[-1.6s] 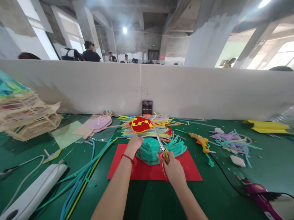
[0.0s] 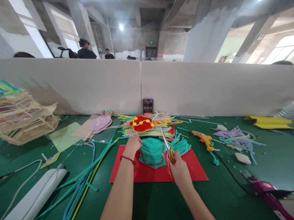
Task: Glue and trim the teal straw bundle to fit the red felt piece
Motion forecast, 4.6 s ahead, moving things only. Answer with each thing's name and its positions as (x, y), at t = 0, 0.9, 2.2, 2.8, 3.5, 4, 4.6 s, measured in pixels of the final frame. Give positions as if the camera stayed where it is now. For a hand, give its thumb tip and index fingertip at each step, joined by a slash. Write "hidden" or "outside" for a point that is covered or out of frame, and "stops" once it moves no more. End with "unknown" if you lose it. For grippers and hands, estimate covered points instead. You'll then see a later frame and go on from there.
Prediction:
teal pipe-cleaner bundle: hidden (164, 147) (161, 151) (169, 150) (169, 150) (169, 150) (158, 153)
scissors with red and yellow handles: (169, 153) (198, 151) (197, 154) stops
yellow hot glue gun: (204, 139) (204, 139) (207, 134) (194, 134) (206, 133) (213, 134) (184, 136)
short teal pipe-cleaner piece: hidden hidden hidden hidden (161, 123) (190, 128) (190, 128)
right hand: (165, 155)/(169, 158) (192, 153)/(197, 153) (211, 138)/(212, 139) (198, 141)/(195, 140) (208, 142)/(202, 142) (213, 142)/(207, 142) (182, 143)/(183, 141)

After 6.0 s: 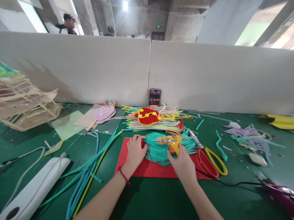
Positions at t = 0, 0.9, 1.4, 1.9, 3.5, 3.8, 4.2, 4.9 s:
teal pipe-cleaner bundle: (162, 149) (167, 149) (172, 146) (174, 149) (184, 119) (188, 132) (175, 109) (175, 133)
yellow hot glue gun: (171, 142) (179, 141) (200, 138) (209, 139) hidden (217, 138) (216, 139) (202, 141)
left hand: (144, 144)/(145, 139) (146, 141)/(150, 137) (148, 136)/(154, 139) (151, 140)/(157, 143) (151, 128)/(154, 124) (162, 138)/(167, 134) (135, 118)/(136, 115) (164, 146)/(169, 143)
right hand: (170, 150)/(176, 144) (174, 147)/(180, 144) (191, 141)/(194, 143) (198, 141)/(205, 144) unknown

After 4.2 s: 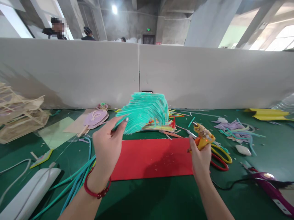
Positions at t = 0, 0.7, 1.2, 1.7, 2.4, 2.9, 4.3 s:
teal pipe-cleaner bundle: (145, 112) (160, 132) (158, 133) (158, 133) (158, 132) (159, 133) (157, 141)
yellow hot glue gun: (204, 135) (191, 138) (184, 147) (177, 145) (171, 149) (183, 140) (183, 138)
left hand: (125, 121)/(126, 117) (156, 146)/(161, 143) (158, 148)/(162, 145) (159, 146)/(162, 144) (155, 147)/(161, 148) (155, 143)/(159, 140) (150, 149)/(157, 156)
right hand: (190, 135)/(197, 141) (186, 142)/(184, 141) (177, 155)/(172, 148) (170, 154)/(168, 145) (165, 159)/(165, 144) (172, 147)/(180, 147) (175, 143)/(177, 145)

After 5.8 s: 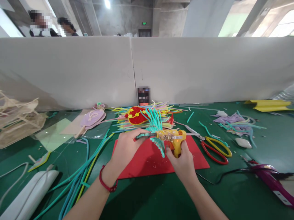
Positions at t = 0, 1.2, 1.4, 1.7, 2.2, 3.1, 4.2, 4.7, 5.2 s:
teal pipe-cleaner bundle: (155, 129) (153, 129) (153, 129) (152, 128) (152, 129) (152, 129) (150, 129) (151, 125) (165, 110)
yellow hot glue gun: (174, 137) (174, 137) (174, 137) (173, 137) (173, 136) (174, 136) (174, 136) (186, 132) (194, 137)
left hand: (147, 136)/(150, 134) (142, 132)/(144, 131) (141, 132)/(144, 131) (141, 131)/(144, 131) (141, 131)/(143, 130) (139, 130)/(142, 130) (137, 130)/(140, 129) (136, 125)/(136, 123) (149, 103)/(148, 102)
right hand: (168, 147)/(175, 148) (168, 145)/(176, 147) (168, 146)/(176, 148) (169, 146)/(176, 148) (169, 146)/(175, 147) (170, 145)/(175, 147) (170, 145)/(174, 146) (175, 137)/(181, 142) unknown

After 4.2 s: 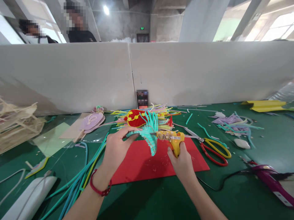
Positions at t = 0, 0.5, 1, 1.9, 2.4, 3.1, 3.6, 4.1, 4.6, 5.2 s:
teal pipe-cleaner bundle: (149, 131) (150, 128) (163, 113) (168, 151) (157, 153) (158, 157) (159, 155) (159, 155) (159, 156) (157, 158)
yellow hot glue gun: (173, 138) (185, 134) (193, 139) (208, 148) stops
left hand: (136, 133)/(139, 132) (135, 128)/(136, 126) (147, 107)/(146, 106) (144, 152)/(149, 146) (129, 149)/(137, 145) (130, 156)/(135, 156) (134, 160)/(137, 160) (134, 158)/(136, 160) (134, 160)/(136, 162) (134, 161)/(136, 162)
right hand: (170, 147)/(174, 148) (175, 139)/(181, 145) unknown

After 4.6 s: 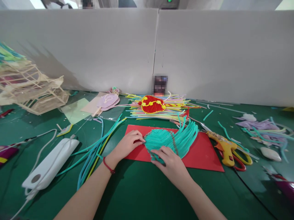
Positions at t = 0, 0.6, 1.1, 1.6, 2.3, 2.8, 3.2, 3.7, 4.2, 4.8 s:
left hand: (143, 142)/(145, 144) (144, 143)/(145, 144) (144, 144)/(145, 144) (142, 143)/(145, 144) (144, 144)/(145, 144) (144, 145)/(145, 144) (145, 145)/(145, 144) (145, 144)/(145, 145) (146, 143)/(146, 143) (151, 146)/(152, 146)
right hand: (153, 159)/(151, 152) (169, 146)/(167, 146) (164, 147)/(161, 147) (160, 143)/(158, 144) (160, 146)/(158, 147) stops

